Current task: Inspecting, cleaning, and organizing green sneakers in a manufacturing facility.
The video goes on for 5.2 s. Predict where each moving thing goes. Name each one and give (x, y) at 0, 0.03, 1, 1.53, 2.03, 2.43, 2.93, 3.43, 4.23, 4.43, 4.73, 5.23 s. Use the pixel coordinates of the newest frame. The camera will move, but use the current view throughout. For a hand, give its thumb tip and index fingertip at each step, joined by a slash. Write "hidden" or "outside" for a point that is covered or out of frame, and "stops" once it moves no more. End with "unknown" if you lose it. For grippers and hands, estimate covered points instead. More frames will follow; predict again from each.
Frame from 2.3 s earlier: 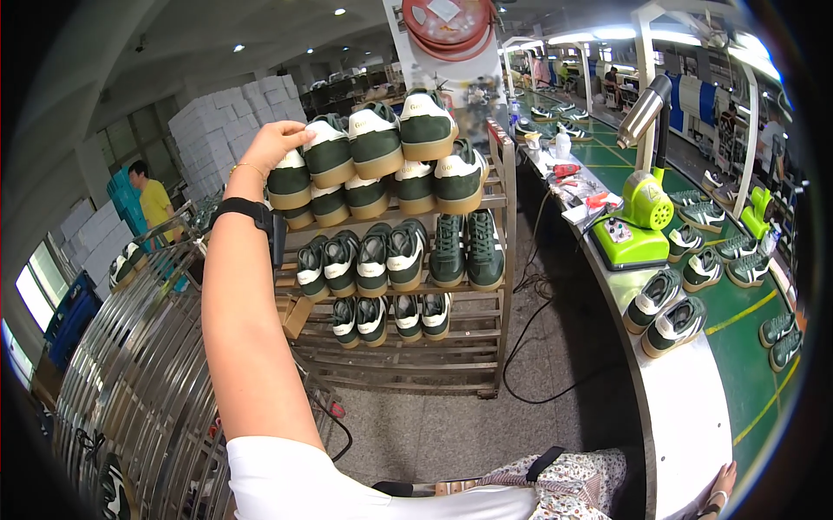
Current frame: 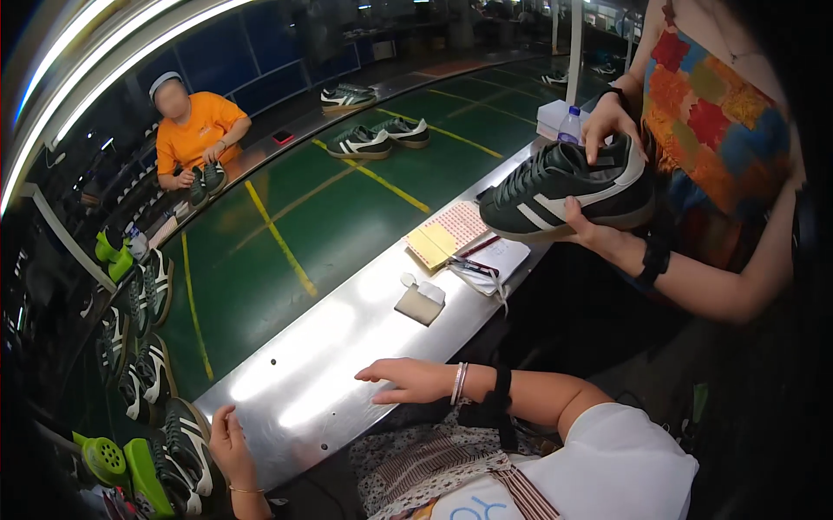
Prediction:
green sneaker with white stripes: (568, 198) (568, 198) (568, 198) (568, 198) (361, 312) (282, 373) (280, 403) (278, 411) (245, 404) (240, 408) (251, 421) (258, 430)
green sneaker with white stripes: hidden hidden (348, 276) (348, 276) (385, 274) (351, 324) (313, 379) (315, 386) (249, 394) (233, 400) (221, 421) (236, 425)
left hand: (228, 426)/(226, 417) (232, 422)/(228, 411) (227, 468)/(226, 457) (355, 397)/(346, 376) (361, 345)/(345, 331) (297, 412)/(291, 385) (295, 443)/(299, 422) (297, 455)/(295, 432) (295, 471)/(242, 439) (283, 470)/(240, 439) (277, 459)/(251, 434) (240, 445)/(248, 432)
right hand: (371, 401)/(354, 375) (372, 401)/(355, 377) (370, 392)/(359, 392) (377, 408)/(374, 399) (413, 272)/(406, 253) (391, 332)/(376, 323) (362, 386)/(347, 383) (370, 402)/(357, 389) (339, 437)/(328, 380) (334, 433)/(319, 382) (319, 429)/(298, 392) (325, 395)/(324, 381)

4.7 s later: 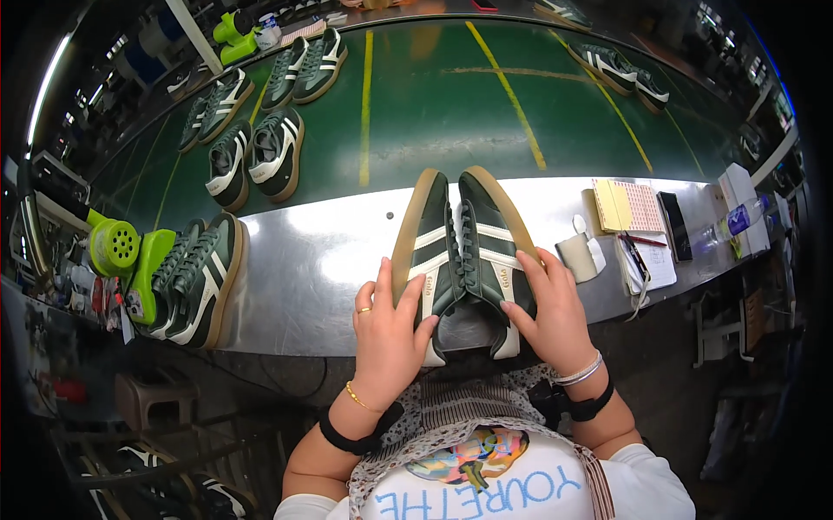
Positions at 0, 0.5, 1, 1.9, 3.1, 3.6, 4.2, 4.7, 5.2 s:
green sneaker with white stripes: (424, 260) (412, 272) (424, 274) (394, 289) (356, 295) stops
green sneaker with white stripes: (496, 257) (493, 269) (466, 258) (466, 258) (441, 304) (425, 286) (371, 254) stops
green sneaker with white stripes: (177, 270) (177, 270) (177, 270) (177, 270) (177, 270) (177, 270) (160, 271) (197, 286) (253, 296)
green sneaker with white stripes: (210, 282) (210, 282) (210, 282) (210, 282) (210, 282) (210, 282) (186, 284) (221, 279) (235, 286)
left hand: (426, 321)/(419, 277) (382, 283)/(389, 268) (389, 307)/(370, 273) (377, 217)/(385, 201) (426, 243)/(444, 220) (405, 230)/(409, 211) (151, 299)/(137, 290) (218, 320)/(208, 321) (226, 315)/(209, 286)
right hand: (511, 308)/(523, 256) (539, 275)/(528, 257) (533, 282)/(531, 265) (411, 356)/(411, 318) (432, 381)/(449, 343) (417, 377)/(430, 339) (386, 451)/(358, 428) (369, 397)/(376, 327) (278, 402)/(235, 367)

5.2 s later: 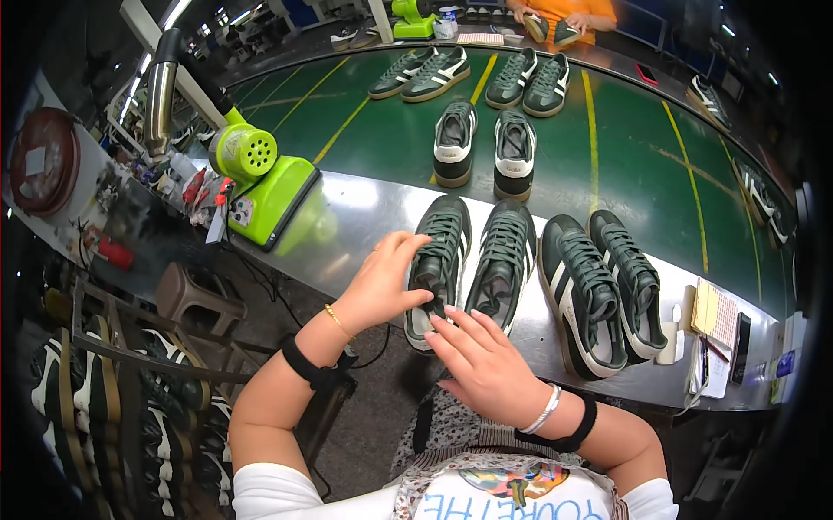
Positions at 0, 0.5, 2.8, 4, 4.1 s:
green sneaker with white stripes: (582, 296) (582, 296) (582, 296) (508, 291) (528, 305)
green sneaker with white stripes: (630, 283) (630, 283) (630, 283) (578, 308) (582, 305)
green sneaker with white stripes: (437, 269) (415, 286) (339, 200) (289, 178) (289, 178)
green sneaker with white stripes: (502, 266) (502, 266) (366, 237) (328, 198) (328, 198)
left hand: (423, 279)/(423, 243) (427, 223)/(436, 211) (315, 304)/(317, 270) (476, 320)/(476, 276) (488, 349)/(488, 295)
right hand: (450, 385)/(432, 337) (441, 341)/(446, 301) (514, 353)/(538, 278) (580, 281)/(624, 241) (562, 334)/(616, 287)

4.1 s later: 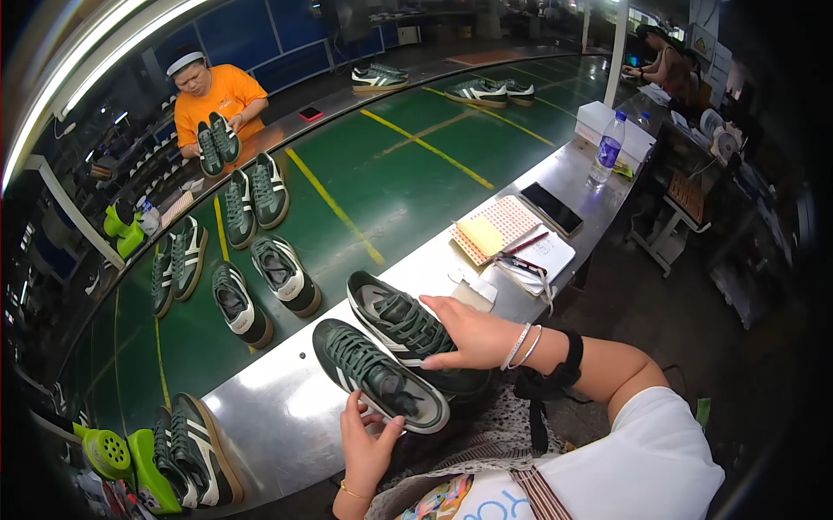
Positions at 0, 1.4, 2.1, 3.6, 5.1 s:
green sneaker with white stripes: (377, 376) (569, 182) (560, 188) (558, 202) (558, 202)
green sneaker with white stripes: (414, 331) (578, 144) (575, 165) stops
green sneaker with white stripes: (285, 276) (285, 276) (285, 276) (311, 364) (324, 389)
left hand: (396, 421)/(355, 392) (332, 438)/(322, 430) (326, 446)/(314, 438) (316, 436)/(292, 408) (341, 464)/(312, 436)
right hand: (423, 363)/(423, 293) (595, 179)/(600, 145) (589, 205)/(591, 186) (365, 390)/(355, 374) (380, 430)/(377, 421)

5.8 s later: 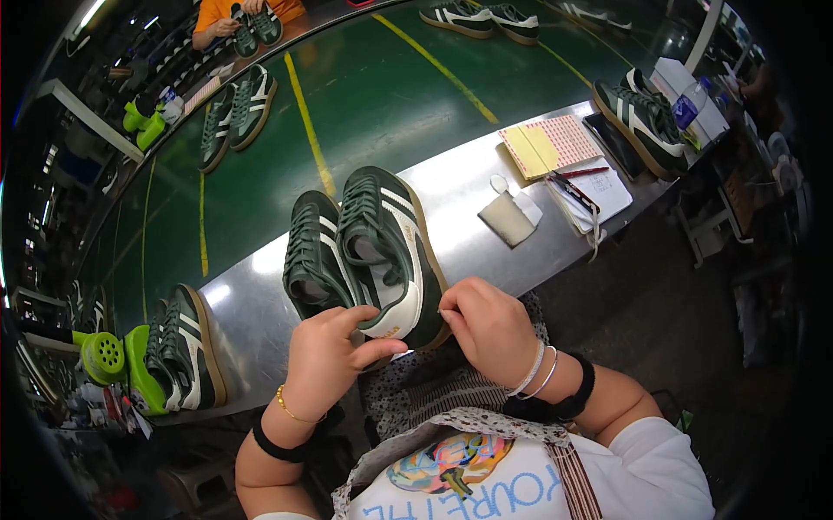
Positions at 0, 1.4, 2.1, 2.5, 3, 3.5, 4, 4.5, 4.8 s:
green sneaker with white stripes: (316, 256) (316, 256) (320, 303) (301, 316) (298, 326) (315, 314) (327, 327) stops
green sneaker with white stripes: (389, 257) (404, 273) (358, 259) (358, 259) (358, 259) (373, 278) (401, 294) (393, 285) (393, 289)
left hand: (403, 352)/(369, 316) (399, 369)/(373, 338) (315, 287)/(319, 253) (293, 229)/(292, 215) (304, 227)/(302, 216) (338, 299)/(324, 255) (368, 266)/(378, 230) (339, 226)/(339, 209) (346, 238)/(340, 224)
right hand: (448, 313)/(451, 308) (622, 290)/(625, 298) (368, 383)/(354, 373) (346, 361)/(322, 328) (356, 362)/(339, 327) (407, 412)/(368, 355) (428, 391)/(418, 350) (409, 372)/(403, 314) (424, 390)/(414, 340)

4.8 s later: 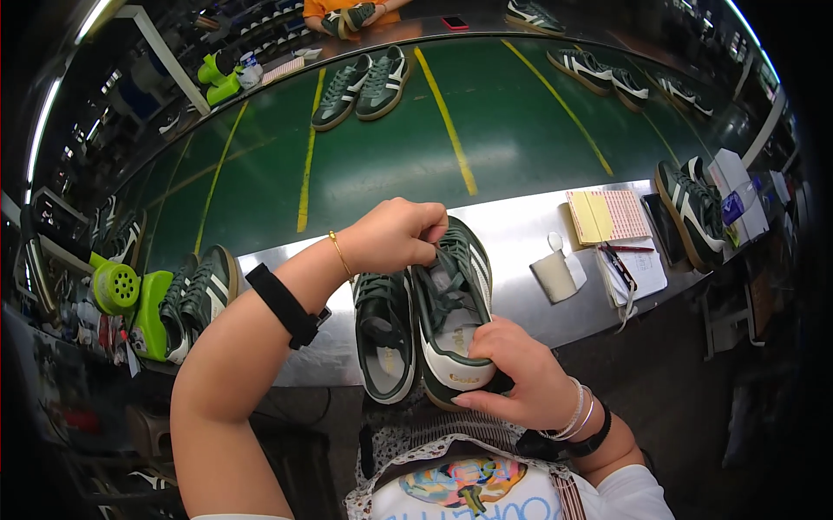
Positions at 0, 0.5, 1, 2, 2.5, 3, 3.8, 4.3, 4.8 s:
green sneaker with white stripes: (384, 325) (383, 306) (393, 310) (387, 308) (384, 262) stops
green sneaker with white stripes: (452, 309) (458, 313) (485, 296) (490, 293) (455, 349) (458, 353) (426, 330) (423, 327) (418, 324)
small white eraser block: (577, 272) (577, 272) (577, 272) (577, 272) (577, 272) (580, 253) (442, 331) (438, 317) (429, 297)
left hand: (421, 252)/(421, 237) (378, 335)/(356, 284) (384, 364)/(385, 330) (376, 373)/(375, 335) (402, 389)/(340, 243) (442, 383)/(409, 277) (441, 381)/(401, 279) (442, 376)/(401, 276) (445, 373)/(403, 276)
right hand: (461, 405)/(468, 358) (479, 365)/(497, 304) (498, 344)/(489, 313) (507, 348)/(489, 328) (511, 353)/(490, 336) (576, 254)/(587, 247) (433, 333)/(449, 328) (433, 324)/(449, 324) (433, 317)/(450, 319)

